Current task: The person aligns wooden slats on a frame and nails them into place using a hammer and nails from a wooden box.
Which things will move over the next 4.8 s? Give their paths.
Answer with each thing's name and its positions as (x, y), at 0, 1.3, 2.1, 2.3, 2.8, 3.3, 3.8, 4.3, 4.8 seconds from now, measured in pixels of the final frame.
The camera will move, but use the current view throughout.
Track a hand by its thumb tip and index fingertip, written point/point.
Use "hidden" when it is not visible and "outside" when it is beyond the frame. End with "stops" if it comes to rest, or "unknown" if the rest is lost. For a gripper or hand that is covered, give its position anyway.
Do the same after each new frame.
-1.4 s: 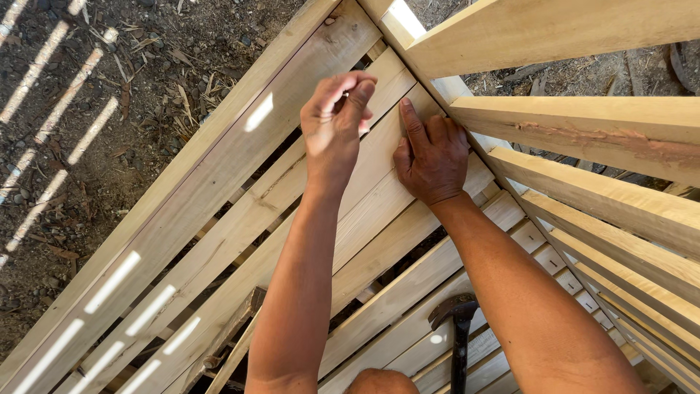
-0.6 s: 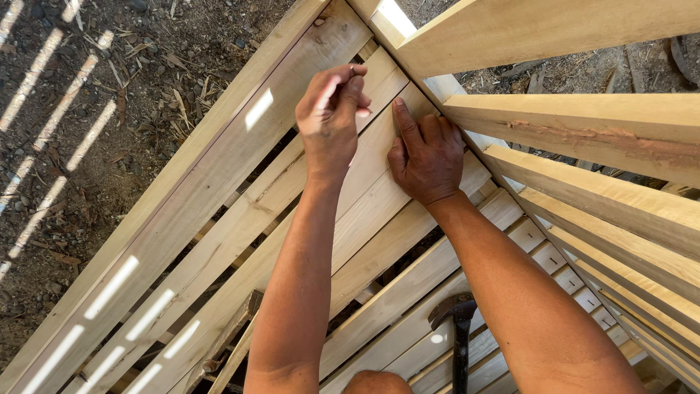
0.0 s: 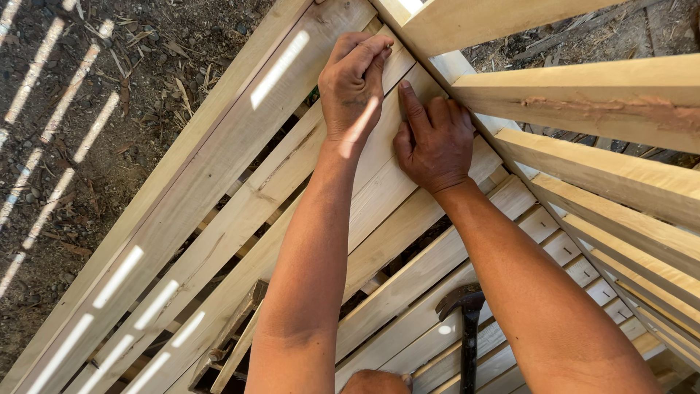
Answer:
claw hammer: (469, 332) (478, 349) (449, 162) (425, 155) (449, 204) (449, 204) (458, 132) (464, 106) (465, 107)
small metal nail: (387, 46) (389, 56) (394, 51) (381, 60) (398, 40) stops
left hand: (383, 47)/(389, 41) (387, 61)/(391, 52) (387, 62)/(386, 63) (390, 57)/(393, 58) (371, 64)/(376, 51) (354, 130)/(363, 100) (357, 134)/(365, 96) (359, 134)/(366, 95) (366, 132)/(372, 93)
right hand: (404, 125)/(404, 82) (468, 355)/(481, 350) (435, 155)/(462, 123) (422, 137)/(442, 120) (430, 200)/(439, 204) (430, 191)/(441, 195) (449, 157)/(469, 145) (449, 143)/(475, 128) (452, 146)/(473, 123)

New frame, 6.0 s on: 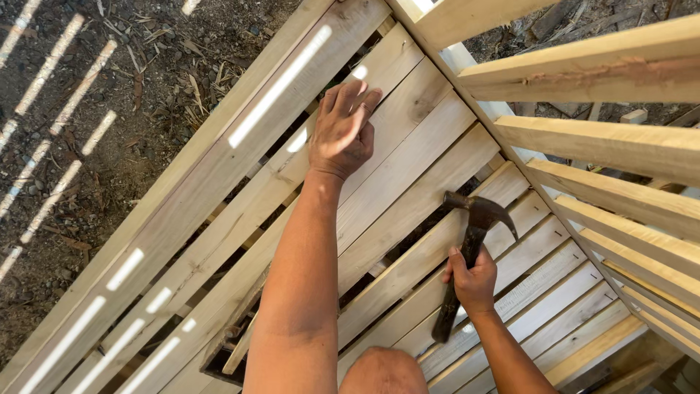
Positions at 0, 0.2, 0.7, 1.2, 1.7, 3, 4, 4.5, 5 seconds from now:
claw hammer: (471, 246) (466, 237) (472, 242) (469, 240) (526, 104) (433, 95) (487, 314) (487, 331) (485, 328)
pale wooden slat: (232, 230) (229, 226) (226, 232) (226, 226) (184, 245) stops
left hand: (359, 117)/(376, 85) (363, 110)/(380, 91) (367, 156)/(368, 130) (359, 118)/(350, 95) (355, 117)/(348, 91) (352, 119)/(346, 96) outside (244, 384)/(247, 376) (324, 379)/(329, 372)
right hand: (452, 242)/(454, 246) (451, 243)/(452, 246) (455, 246)/(455, 249) (454, 239)/(454, 241) (489, 132)/(509, 120) (419, 101)/(441, 92) (471, 312)/(484, 317) (473, 324)/(486, 331) (472, 322)/(485, 328)

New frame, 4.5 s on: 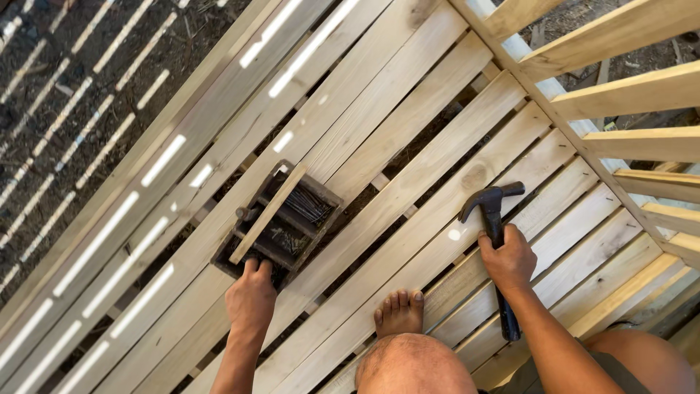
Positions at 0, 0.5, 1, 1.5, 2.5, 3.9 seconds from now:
claw hammer: (497, 239) (496, 239) (490, 236) (491, 239) (487, 235) (496, 215)
wooden nail box with handle: (277, 225) (277, 225) (242, 244) (243, 233) stops
wooden slat with dark knot: (273, 156) (273, 156) (273, 156) (277, 163) (273, 169) (289, 137)
left hand: (263, 277)/(266, 271) (333, 225)/(337, 211) (322, 213)/(324, 204) (359, 94)/(328, 74) (364, 106)/(332, 83) (360, 93)/(328, 68)
right hand: (482, 233)/(496, 241) (482, 235)/(495, 239) (480, 233)/(495, 239) (481, 234)/(494, 235) (477, 234)/(492, 237) (484, 214)/(503, 212)

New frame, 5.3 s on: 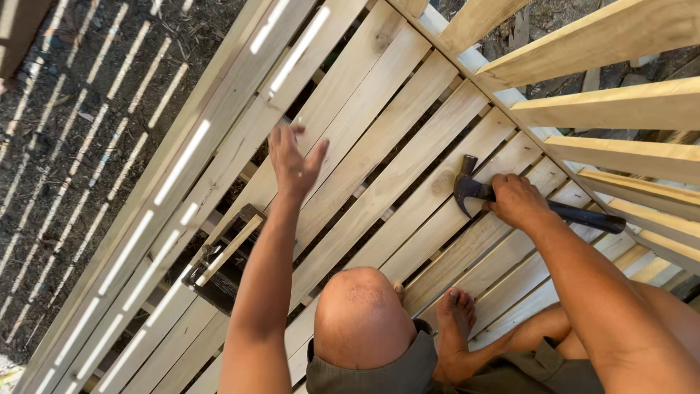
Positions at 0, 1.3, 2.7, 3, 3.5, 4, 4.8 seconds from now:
left hand: (325, 147)/(301, 136) (328, 105)/(333, 105) (354, 78)/(345, 83) (353, 78)/(346, 82) (351, 74)/(346, 79) (351, 75)/(347, 75) (352, 79)/(339, 88)

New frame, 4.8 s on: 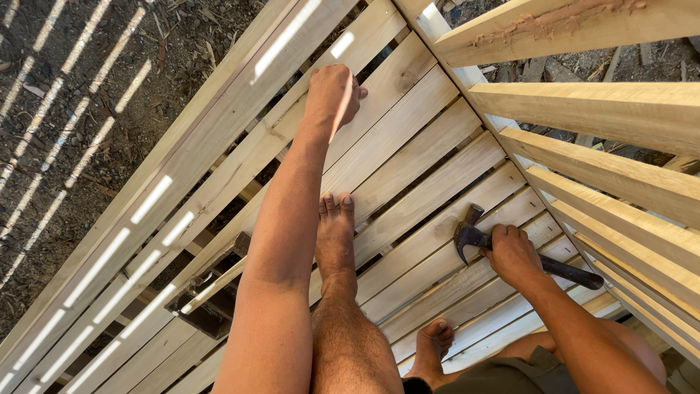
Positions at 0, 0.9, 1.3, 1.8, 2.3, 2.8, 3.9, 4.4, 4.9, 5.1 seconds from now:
claw hammer: (514, 251) (515, 252) (514, 255) (519, 253) (454, 174) (453, 116) (474, 167) (469, 172) (464, 177) (462, 179)
small metal nail: hidden (365, 88) (403, 56) (419, 51) (413, 55) (410, 62) hidden hidden hidden hidden
left hand: (366, 94)/(350, 102) (378, 92)/(376, 78) (401, 58)/(402, 54) (413, 53)/(415, 47) (411, 53)/(413, 48) (410, 56)/(413, 49) (392, 99)/(383, 91) unknown
right hand: (483, 252)/(497, 240) (483, 254)/(498, 240) (482, 253)/(497, 239) (488, 253)/(498, 242) (435, 184)/(440, 177) (436, 109)/(451, 95) (454, 161)/(469, 169) unknown

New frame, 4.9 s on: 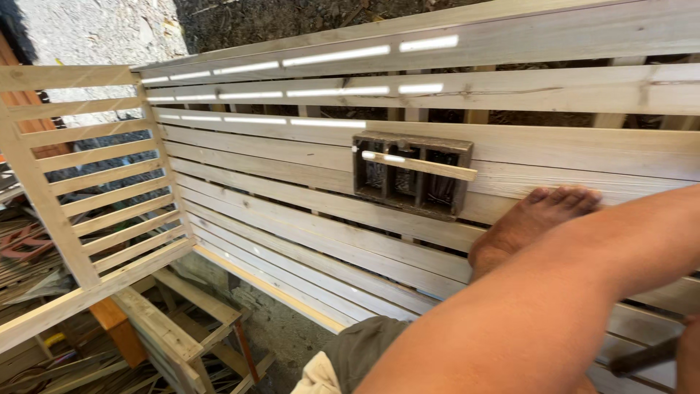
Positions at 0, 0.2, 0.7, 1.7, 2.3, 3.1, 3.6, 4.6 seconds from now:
claw hammer: (688, 292) (684, 292) outside outside outside outside (661, 308) (620, 338)
left hand: (688, 148)/(692, 130) outside (664, 172)/outside (656, 172)/outside (665, 170)/outside (666, 165)/outside (586, 162)/(595, 138) (304, 210)/(304, 211)

